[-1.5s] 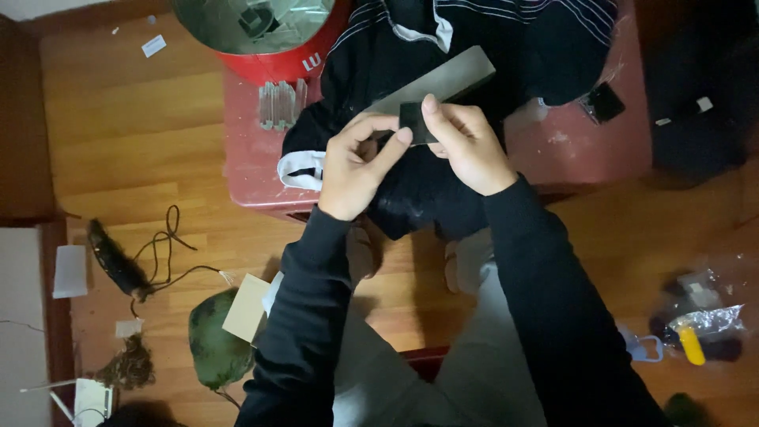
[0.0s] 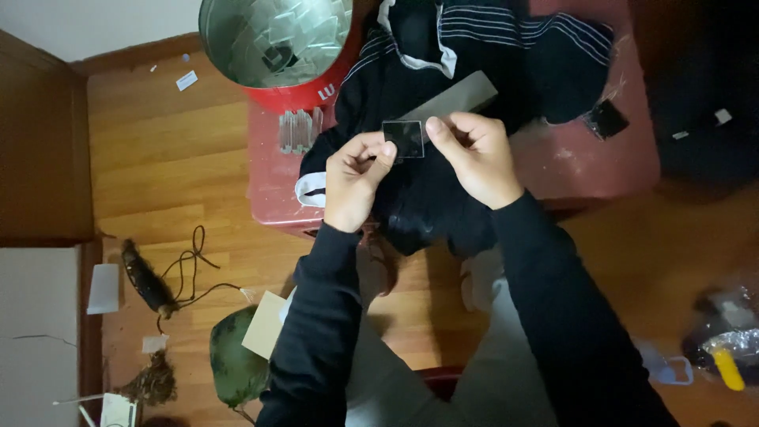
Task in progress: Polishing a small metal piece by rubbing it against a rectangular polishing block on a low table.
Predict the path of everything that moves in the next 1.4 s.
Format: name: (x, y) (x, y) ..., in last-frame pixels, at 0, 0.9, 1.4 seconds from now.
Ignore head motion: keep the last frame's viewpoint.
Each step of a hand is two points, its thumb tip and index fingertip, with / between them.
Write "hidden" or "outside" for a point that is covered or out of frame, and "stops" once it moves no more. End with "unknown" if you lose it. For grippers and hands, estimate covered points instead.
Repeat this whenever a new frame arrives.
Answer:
left hand: (391, 145)/(393, 143) (394, 145)/(395, 144) (400, 160)/(397, 147)

